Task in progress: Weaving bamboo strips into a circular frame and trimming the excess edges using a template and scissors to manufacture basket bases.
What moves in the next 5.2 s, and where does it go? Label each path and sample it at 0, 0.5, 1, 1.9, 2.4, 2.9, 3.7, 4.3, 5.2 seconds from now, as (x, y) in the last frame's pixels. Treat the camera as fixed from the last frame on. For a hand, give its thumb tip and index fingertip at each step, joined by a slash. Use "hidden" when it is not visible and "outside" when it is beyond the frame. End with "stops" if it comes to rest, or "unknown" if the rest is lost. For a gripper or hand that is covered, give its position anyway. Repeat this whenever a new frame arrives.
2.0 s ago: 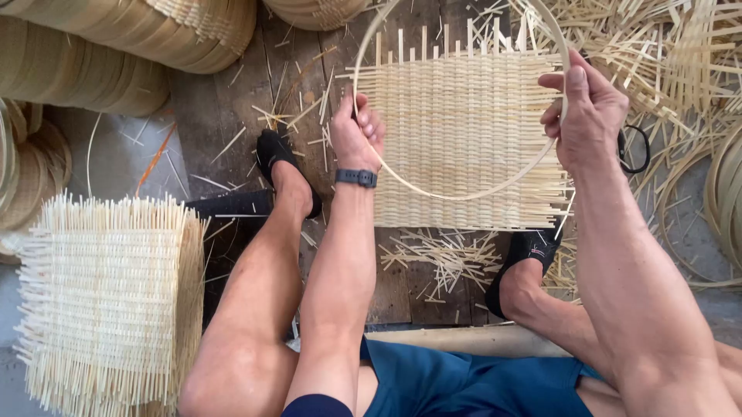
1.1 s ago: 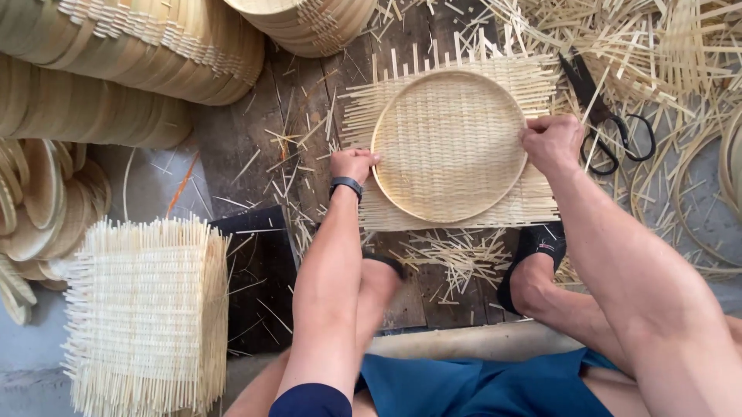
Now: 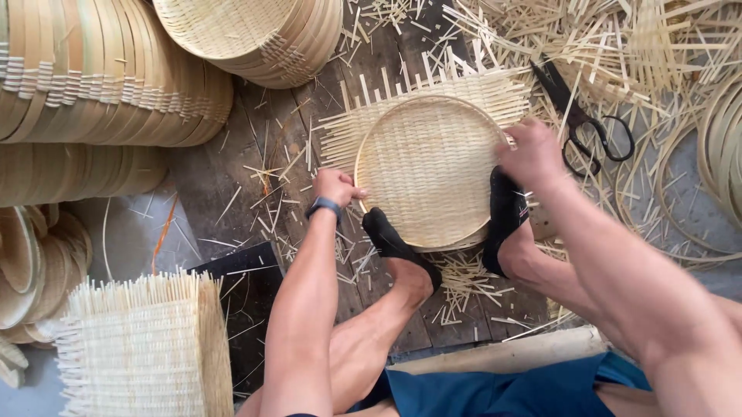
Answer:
thin bamboo hoop: (432, 173) (437, 168) (427, 173) (429, 173) (432, 179) (435, 176) (437, 180) (452, 184) (423, 178)
woven bamboo mat: (432, 170) (432, 161) (423, 166) (426, 168) (428, 172) (429, 170) (432, 177) (447, 183) (415, 175)
left hand: (364, 189)/(353, 187) (402, 95)/(399, 91) (396, 99)/(395, 95) (398, 94)/(395, 91) (398, 100)/(397, 97) (394, 101)/(394, 96) (396, 116)/(399, 106) (409, 106)/(404, 122) (324, 124)/(319, 118)
right hand: (494, 147)/(503, 133) (415, 251)/(404, 199) (424, 254)/(406, 197) (431, 241)/(439, 263) (432, 236)/(412, 205) (439, 229)/(412, 200) (410, 143)/(406, 119) (428, 109)/(442, 108) (353, 127)/(363, 122)

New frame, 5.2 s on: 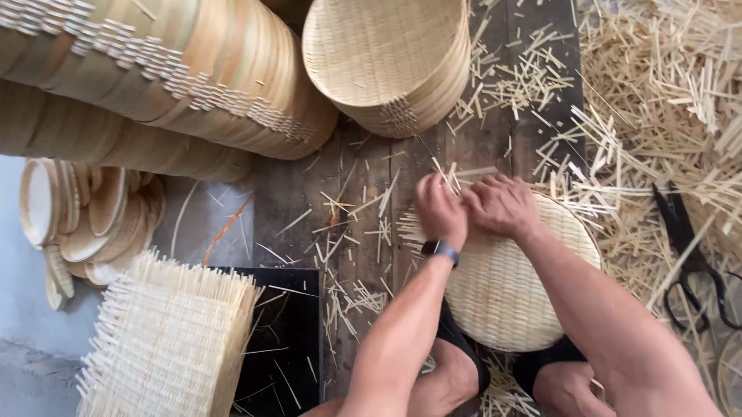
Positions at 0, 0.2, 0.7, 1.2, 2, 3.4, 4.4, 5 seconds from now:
thin bamboo hoop: (522, 271) (520, 259) (513, 239) (497, 231) (521, 246) (509, 252) stops
woven bamboo mat: (519, 271) (518, 259) (513, 239) (497, 231) (521, 246) (509, 252) stops
round wooden template with two handles: hidden hidden hidden hidden (520, 244) (510, 251) (512, 258) (508, 257)
large black scissors: (692, 258) (692, 258) (692, 258) (692, 258) (692, 258) (650, 272) (626, 264) (643, 277)
left hand: (443, 187)/(438, 176) (442, 199)/(446, 210) (437, 191)/(437, 205) (436, 209)/(421, 208) (427, 216)/(431, 223) (548, 244)/(488, 222) (544, 292)/(515, 224) (525, 303)/(527, 236)
right hand: (466, 194)/(474, 189) (448, 195)/(476, 198) (585, 209)/(592, 193) (583, 261)/(590, 259) (642, 259)/(623, 252) (626, 295)/(619, 291) (634, 277)/(659, 290) (626, 290)/(662, 306)

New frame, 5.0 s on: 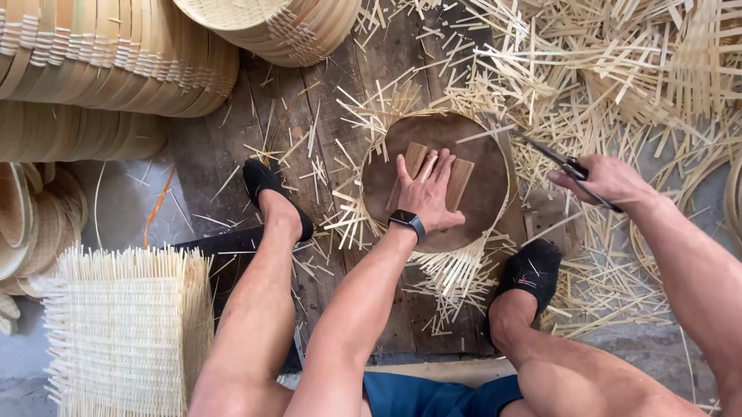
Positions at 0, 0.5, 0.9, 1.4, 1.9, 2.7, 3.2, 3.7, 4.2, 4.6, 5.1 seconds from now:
thin bamboo hoop: (437, 181) (437, 183) (436, 181) (435, 183) (443, 185) (443, 185) (448, 190) (451, 190) (448, 189) (444, 190) (440, 195)
woven bamboo mat: (437, 181) (437, 183) (436, 181) (435, 183) (443, 185) (443, 185) (448, 190) (451, 190) (448, 189) (444, 190) (440, 195)
round wooden template with two handles: (436, 181) (436, 183) (436, 181) (434, 183) (442, 185) (442, 185) (447, 190) (450, 190) (447, 189) (442, 190) (439, 194)
large black scissors: (568, 167) (530, 175) (549, 172) (579, 155) (548, 156) (547, 150) (549, 151) (537, 157) (556, 155) (551, 148) (547, 144)
left hand: (460, 220)/(449, 154) (460, 219)/(455, 157) (462, 205)/(456, 156) (454, 210)/(460, 164) (447, 222)/(475, 187) (488, 212)/(467, 186) (486, 224)/(473, 207) (485, 232)/(470, 218) (484, 233)/(469, 219) (465, 217)/(443, 200) (476, 199)/(416, 164)
right hand: (552, 183)/(587, 190) (515, 182)/(545, 212) (546, 189)/(589, 190) (572, 173)/(613, 166) (560, 170)/(581, 171) (551, 172)/(586, 156) (560, 156)/(590, 153) (551, 182)/(587, 153) (571, 173)/(594, 175) (556, 161)/(592, 159) (568, 155)/(587, 159)

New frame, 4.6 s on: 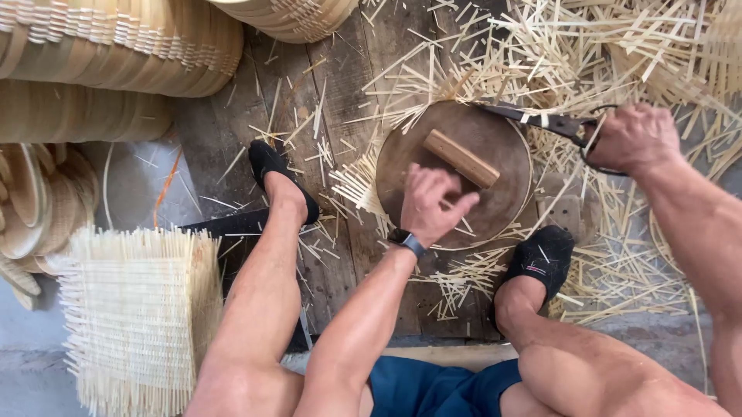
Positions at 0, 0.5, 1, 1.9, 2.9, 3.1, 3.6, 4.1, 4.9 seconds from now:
thin bamboo hoop: (454, 175) (451, 180) (451, 182) (451, 183) (450, 182) (446, 183) (451, 184) (449, 182) (446, 187)
large black scissors: (570, 127) (566, 123) (555, 129) (540, 125) (546, 129) (585, 121) (524, 120) (524, 119) (528, 115)
left hand: (477, 202)/(454, 185) (489, 183)/(426, 147) (489, 202)/(440, 148) (462, 220)/(470, 161) (447, 223)/(481, 197) (460, 221)/(466, 193) (486, 168)/(411, 143) (488, 191)/(442, 136) (479, 207)/(455, 142)
right hand: (576, 141)/(615, 138) (589, 134)/(610, 138) (569, 143)/(590, 136) (568, 133)/(583, 133) (572, 136)/(595, 136) (590, 145)/(631, 142) (561, 114)/(572, 107) (547, 131)/(569, 110) (555, 118)/(575, 118)

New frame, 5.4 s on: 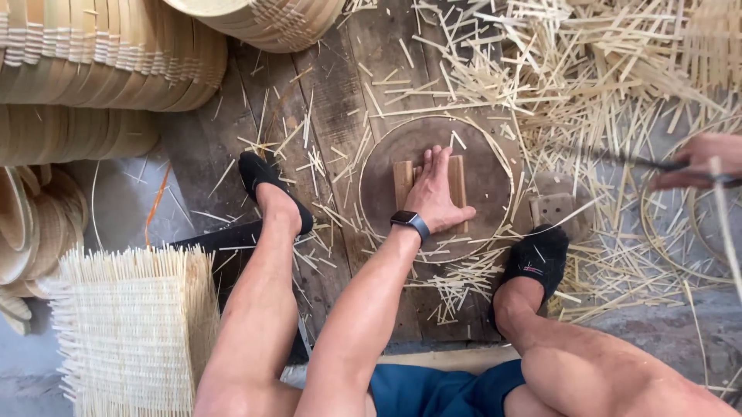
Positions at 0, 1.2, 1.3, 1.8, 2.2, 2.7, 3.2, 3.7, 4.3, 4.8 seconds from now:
thin bamboo hoop: (436, 189) (448, 196) (454, 200) (446, 202) (453, 194) (453, 189) (463, 173) (481, 137) (492, 151) (366, 132)
woven bamboo mat: hidden hidden hidden hidden hidden hidden hidden (476, 130) (492, 145) (366, 133)
round wooden template with two handles: (435, 189) (435, 189) (452, 202) (445, 204) (451, 195) (451, 191) (462, 174) (490, 149) (506, 160) (536, 193)
large black scissors: (661, 166) (622, 114) stops
left hand: (472, 213)/(446, 148) (461, 122)/(454, 117) (475, 126)/(463, 127) (464, 125)/(453, 120) (384, 172)/(378, 170) (391, 226)/(391, 235) (429, 236)/(430, 234) (443, 209)/(412, 161) (446, 165)/(445, 135) (258, 125)/(289, 124)
right hand: (651, 178)/(672, 170) (593, 151)/(595, 142) (522, 182)/(528, 180) (514, 182)/(527, 185) (513, 206)/(532, 221) (509, 214)/(532, 221) (525, 200)/(532, 195) (473, 165)/(482, 149) (508, 189)/(507, 158) (513, 195)/(500, 179)

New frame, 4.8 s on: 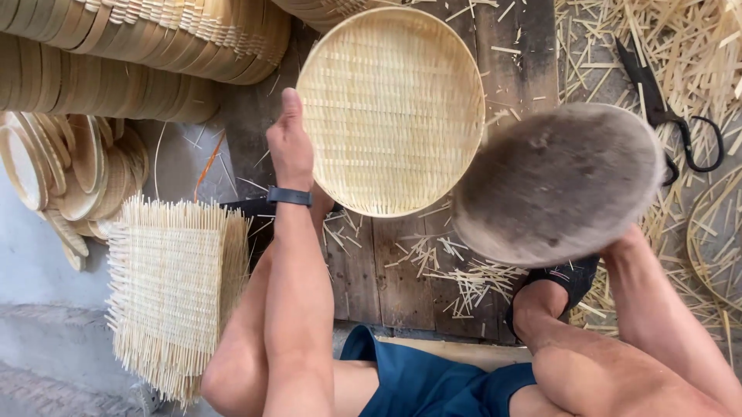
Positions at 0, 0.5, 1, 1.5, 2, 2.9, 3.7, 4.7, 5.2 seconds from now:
thin bamboo hoop: (390, 112) (456, 153) (479, 170) (490, 151) (490, 155) (492, 156) (494, 158) stops
woven bamboo mat: (390, 112) (456, 153) (479, 170) (490, 151) (490, 155) (492, 156) (494, 158) stops
round wooden template with two handles: (558, 185) (517, 172) hidden hidden hidden hidden hidden hidden hidden
left hand: (287, 97)/(316, 101) (379, 91)/(389, 110) (432, 88)/(412, 118) (394, 166)/(397, 171) (392, 170)/(393, 166) (391, 170)/(392, 160) (390, 173)/(397, 167) (396, 173)/(401, 174) (394, 174)/(400, 174)
right hand: (533, 186)/(522, 171) (607, 183)/(584, 193) (568, 135)/(571, 128) (575, 152)/(584, 147) (577, 154)/(588, 148) (580, 157)/(589, 153) (583, 158)/(592, 153) (583, 159)/(597, 154) (585, 160)/(598, 157)

